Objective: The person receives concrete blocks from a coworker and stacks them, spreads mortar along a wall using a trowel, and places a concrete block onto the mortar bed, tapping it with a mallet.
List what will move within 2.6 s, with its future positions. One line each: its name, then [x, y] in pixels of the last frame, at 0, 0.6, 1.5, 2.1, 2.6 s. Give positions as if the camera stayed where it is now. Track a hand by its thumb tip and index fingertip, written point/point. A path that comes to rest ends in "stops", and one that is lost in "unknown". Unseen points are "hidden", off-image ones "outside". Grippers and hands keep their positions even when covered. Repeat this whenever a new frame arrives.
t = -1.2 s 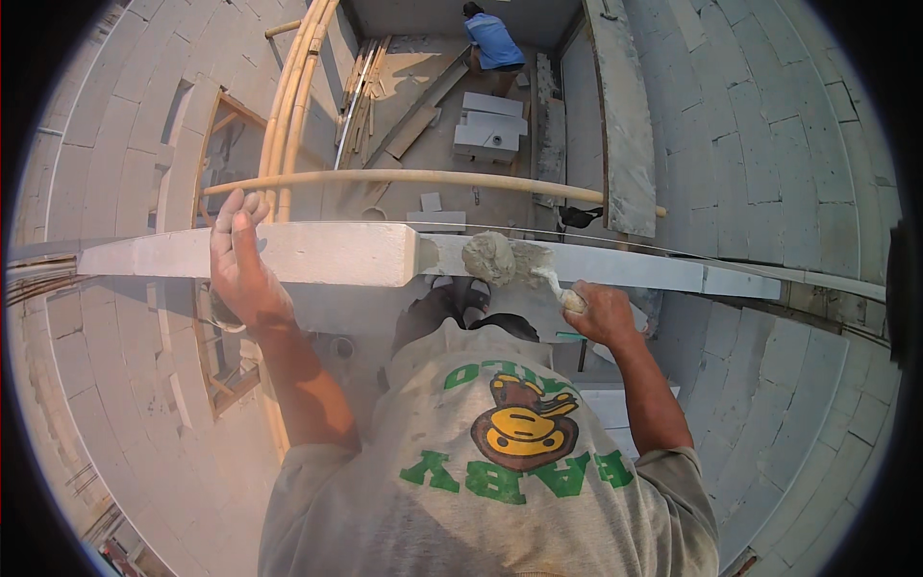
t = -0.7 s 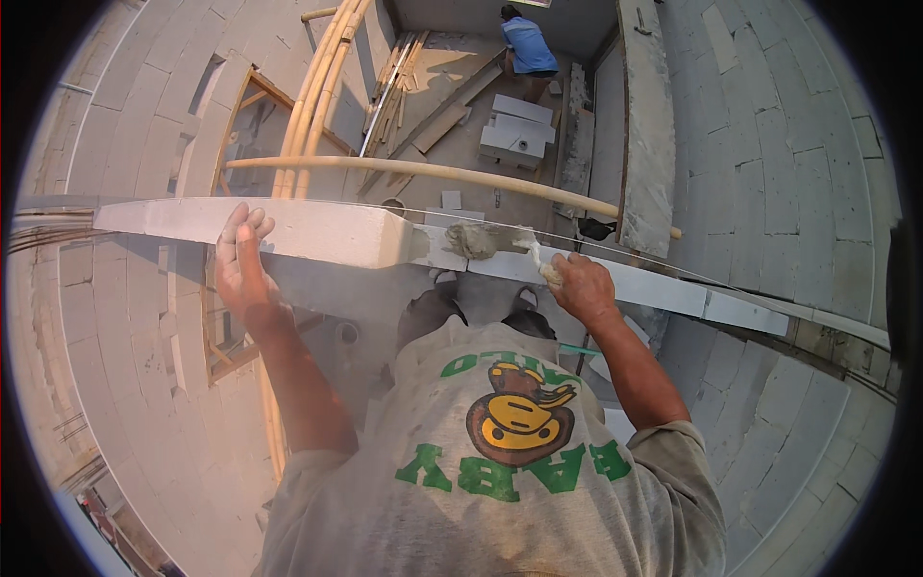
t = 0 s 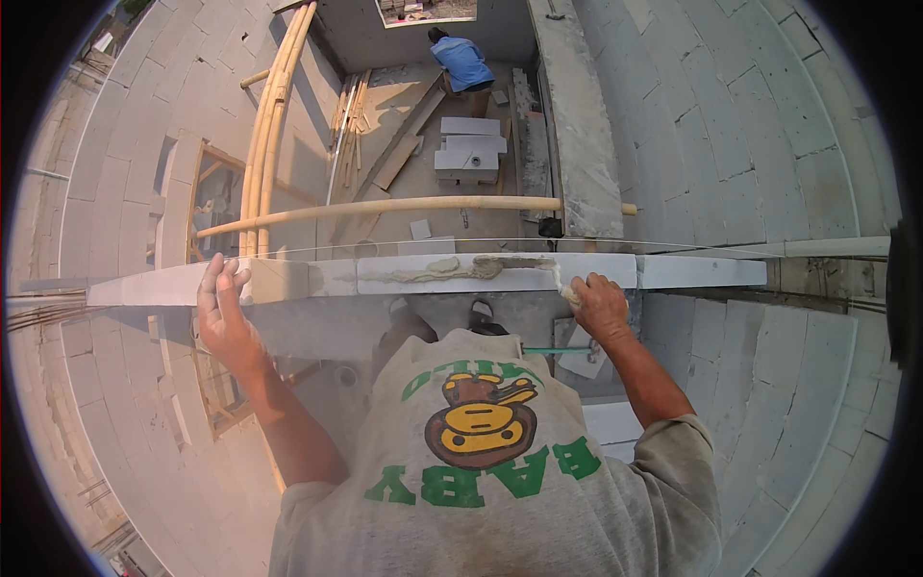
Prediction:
mortar trowel with wooden handle: [554, 274] [625, 290] [561, 325] [585, 297] [542, 366]
left hand: [218, 276]/[217, 258] [266, 233]/[262, 215] [304, 170]/[306, 150] [256, 169]/[263, 152] [225, 173]/[235, 158]
right hand: [578, 304]/[580, 291] [638, 312]/[642, 305] [555, 356]/[570, 348] [583, 316]/[563, 324] [535, 372]/[520, 385]

